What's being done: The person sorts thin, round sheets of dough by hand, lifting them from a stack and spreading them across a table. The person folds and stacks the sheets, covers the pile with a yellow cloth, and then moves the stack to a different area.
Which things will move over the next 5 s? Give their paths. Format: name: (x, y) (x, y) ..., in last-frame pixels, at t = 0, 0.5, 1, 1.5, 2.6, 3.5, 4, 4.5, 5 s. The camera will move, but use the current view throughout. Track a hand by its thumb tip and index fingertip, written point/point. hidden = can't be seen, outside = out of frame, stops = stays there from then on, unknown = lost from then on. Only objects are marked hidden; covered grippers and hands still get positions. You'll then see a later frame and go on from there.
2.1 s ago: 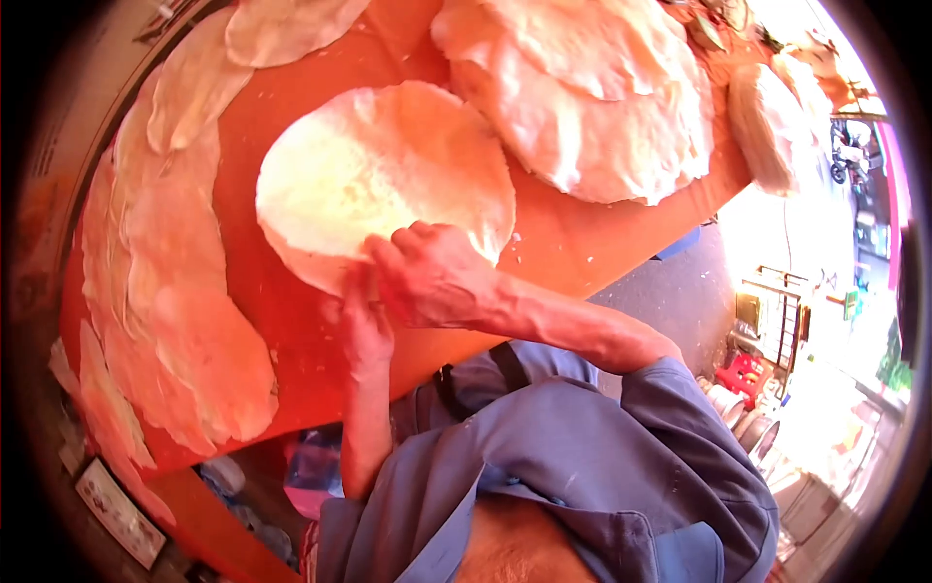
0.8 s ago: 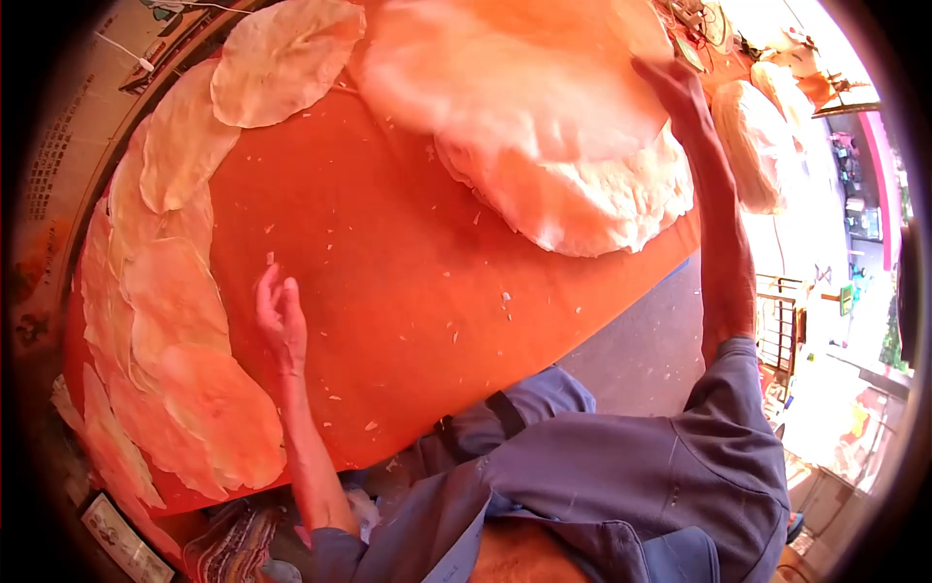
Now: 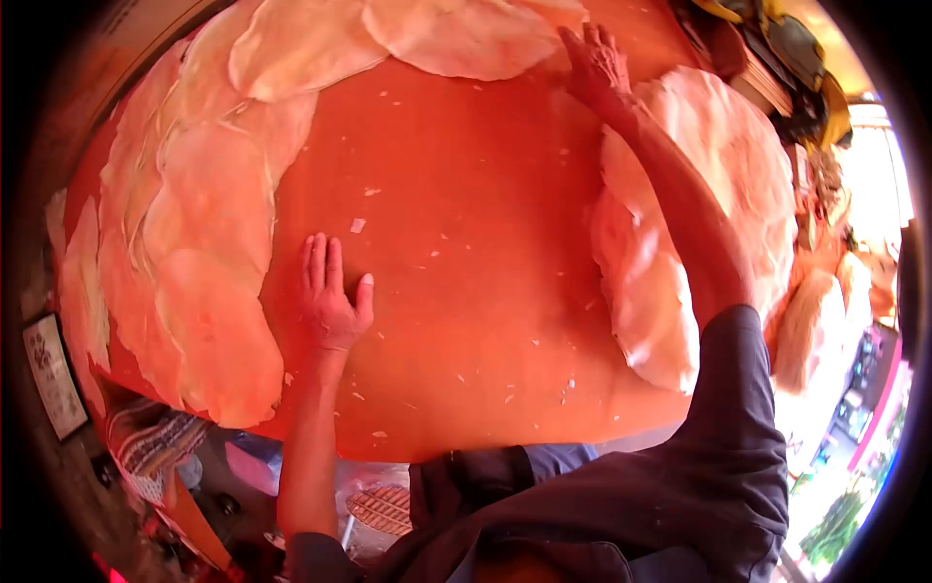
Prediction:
thin round dough sheet: (473, 32) (654, 12) (710, 213) (710, 213) (710, 213) (710, 213) (710, 213) hidden hidden
thin round dough sheet: (306, 44) (306, 44) (306, 44) (309, 61) (326, 313) (398, 411) (403, 408) (597, 351) (751, 385)
thin round dough sheet: hidden hidden hidden hidden hidden hidden hidden (406, 401) (480, 477)
left hand: (362, 276)/(334, 240) (360, 278)/(330, 243) (355, 279)/(322, 248) (353, 279)/(320, 246) (327, 313)/(321, 297) (397, 449)/(393, 429) (388, 432)/(381, 411) (364, 429)/(362, 402) (405, 460)/(393, 423)

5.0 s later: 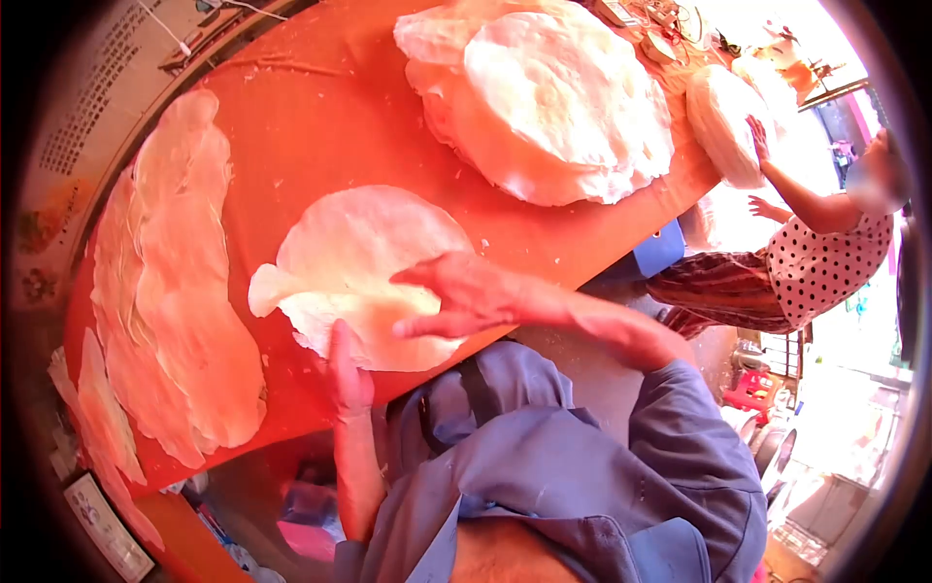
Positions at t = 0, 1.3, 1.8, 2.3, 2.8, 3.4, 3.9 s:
thin round dough sheet: (367, 274) (471, 20) (545, 96) (429, 119) stops
thin round dough sheet: (207, 364) (207, 364) (207, 364) (207, 364) (207, 367) (226, 344) (234, 334)
thin round dough sheet: hidden hidden hidden hidden hidden (271, 340) (274, 389)
left hand: (334, 329)/(320, 305) (337, 244)/(329, 230) (346, 292)/(318, 275) (290, 410)/(280, 400) (188, 425)/(178, 419) (214, 378)/(214, 365) (256, 371)/(251, 351)
right hand: (413, 314)/(411, 260) outside (598, 70)/(598, 76) (238, 335)/(247, 322) (194, 371)/(205, 365) (268, 308)/(272, 314) (263, 332)/(259, 326)

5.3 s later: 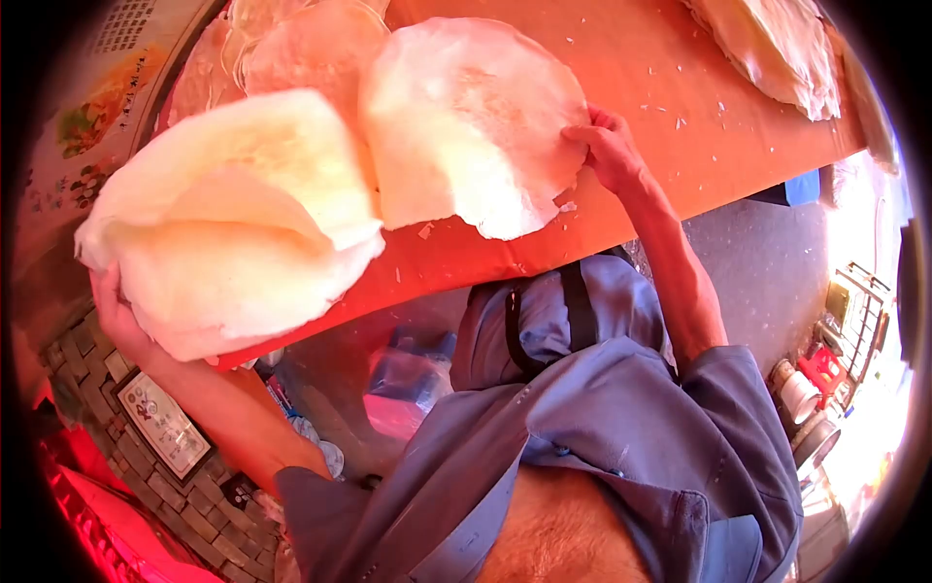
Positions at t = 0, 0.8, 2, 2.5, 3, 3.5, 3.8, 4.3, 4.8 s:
thin round dough sheet: (233, 226) (317, 84) (317, 84) (317, 84) hidden hidden hidden hidden hidden
thin round dough sheet: (473, 124) (514, 119) (660, 38) (723, 64) (743, 1) stops
left hand: (117, 260)/(114, 222) (546, 93)/(549, 64) (781, 78)/(779, 49) (754, 160)/(753, 112) (561, 187)/(527, 155) (560, 197)/(517, 172) (557, 221)/(522, 188) (437, 328)/(422, 312) (434, 322)/(413, 305)
right hand: (565, 128)/(551, 112) (622, 119)/(613, 105) (811, 38)/(727, 32) (818, 35)/(801, 12) unknown

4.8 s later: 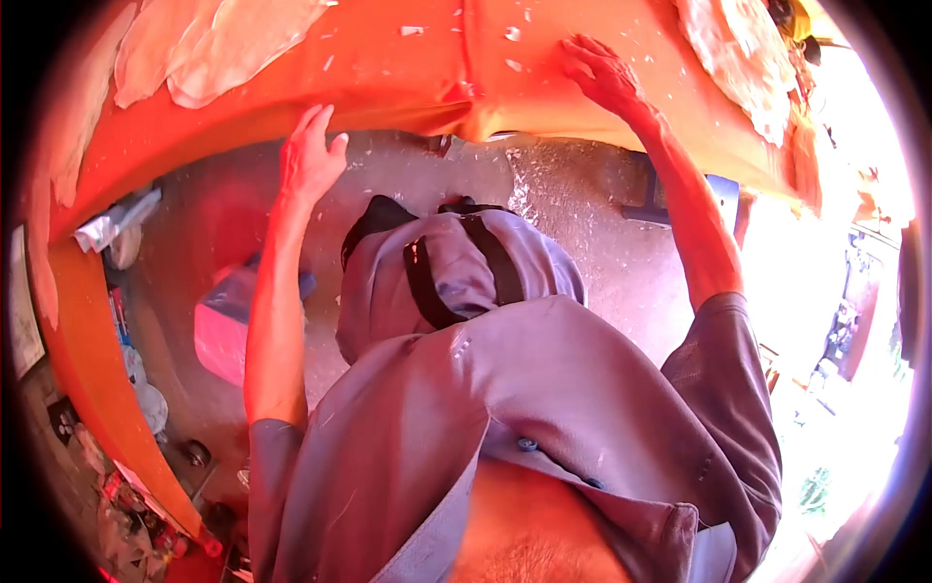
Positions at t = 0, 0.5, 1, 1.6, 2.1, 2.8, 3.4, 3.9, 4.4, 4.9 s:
thin round dough sheet: hidden hidden (247, 18) (221, 23) (252, 31) outside outside hidden hidden hidden
thin round dough sheet: hidden hidden hidden hidden hidden hidden (246, 1) outside hidden outside
left hand: (338, 135)/(327, 105) (338, 130)/(333, 103) (283, 62)/(278, 35) (238, 56)/(239, 51) (218, 84)/(243, 63) (236, 49)/(265, 42) (240, 66)/(262, 60) (234, 26)/(266, 20) outside/(297, 1) outside
right hand: (567, 69)/(564, 41) (600, 78)/(599, 64) (568, 81)/(592, 63) outside/(298, 18) (345, 2)/outside (299, 53)/(319, 9) outside (276, 47)/(282, 36) outside (711, 16)/(712, 32)

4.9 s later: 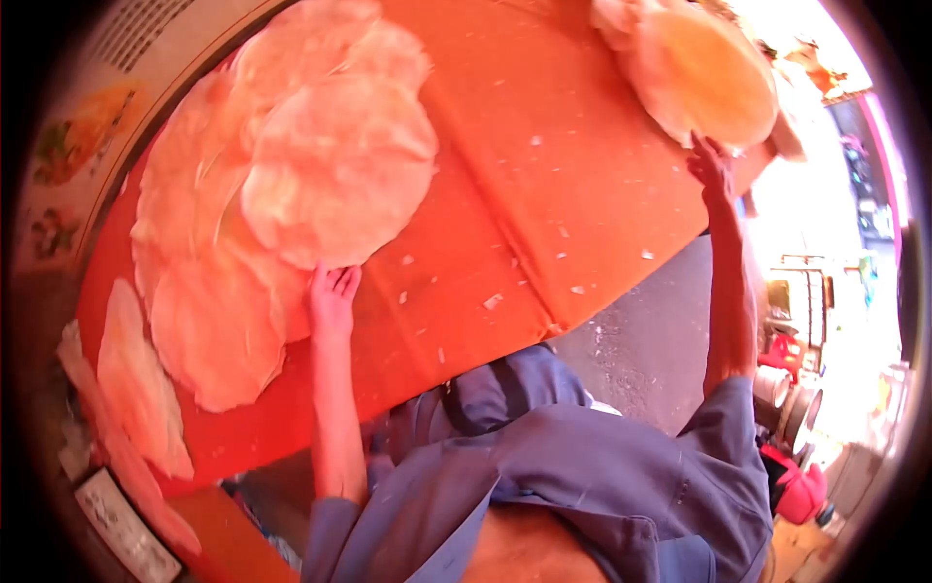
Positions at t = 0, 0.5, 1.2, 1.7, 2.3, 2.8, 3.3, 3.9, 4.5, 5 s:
thin round dough sheet: (703, 76) (653, 71) (653, 71) (653, 71) hidden hidden hidden hidden hidden hidden
thin round dough sheet: (339, 172) (327, 167) (387, 190) (395, 191) (512, 46) (688, 81) stops
thin round dough sheet: hidden hidden hidden hidden hidden (356, 92) (337, 105) (408, 150) (456, 159) (475, 133)
left hand: (317, 263)/(330, 256) (308, 253)/(315, 252) (332, 284)/(358, 255) (344, 267)/(361, 245) (353, 264)/(367, 246) (372, 248)/(366, 239) (368, 242)/(363, 237) (369, 238)/(372, 242) (407, 211)/(415, 209) (381, 228)/(394, 222)
right hand: (692, 133)/(691, 137) (416, 151)/(420, 169) (408, 286)/(408, 246) (410, 247)/(411, 235) (670, 18)/(661, 15) (591, 106)/(592, 105) (392, 72)/(402, 86) (482, 135)/(501, 147) (453, 229)/(461, 208) (493, 120)/(490, 114)

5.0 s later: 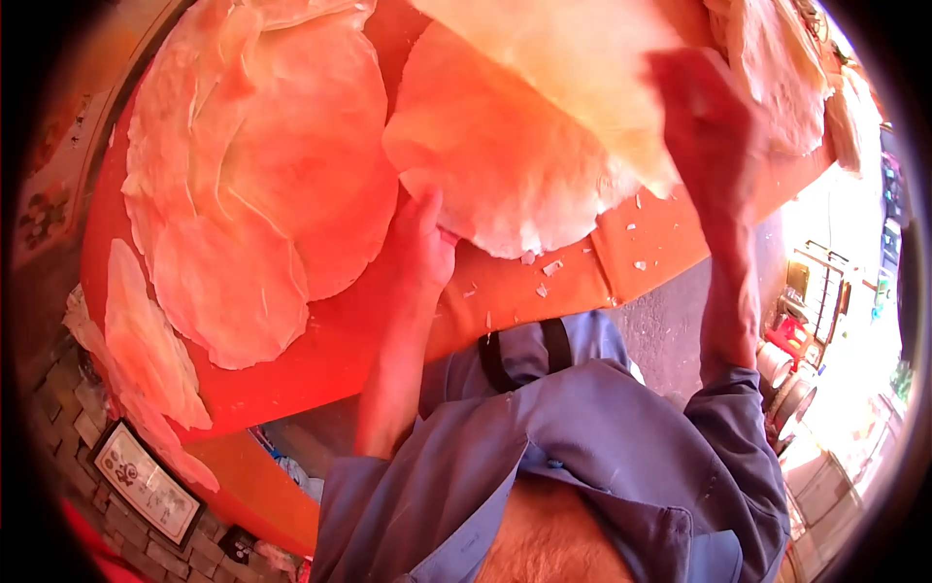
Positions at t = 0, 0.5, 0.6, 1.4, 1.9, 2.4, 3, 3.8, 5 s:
thin round dough sheet: (561, 73) (528, 118) (538, 103) (779, 59) stops
thin round dough sheet: outside outside outside outside outside outside (564, 121) (566, 133) (773, 16)
left hand: (433, 181)/(449, 172) (417, 200)/(451, 176) (429, 196)/(455, 178) (415, 182)/(404, 173) (406, 182)/(399, 175) (407, 182)/(399, 175) (442, 196)/(464, 177) (500, 202)/(503, 183) (478, 205)/(486, 197)
right hand: (631, 88)/(629, 80) (504, 234)/(511, 216) (545, 189)/(549, 181) (629, 44)/(626, 46) outside outside (665, 208)/(655, 204) (551, 217)/(555, 197) (842, 79)/(835, 81)

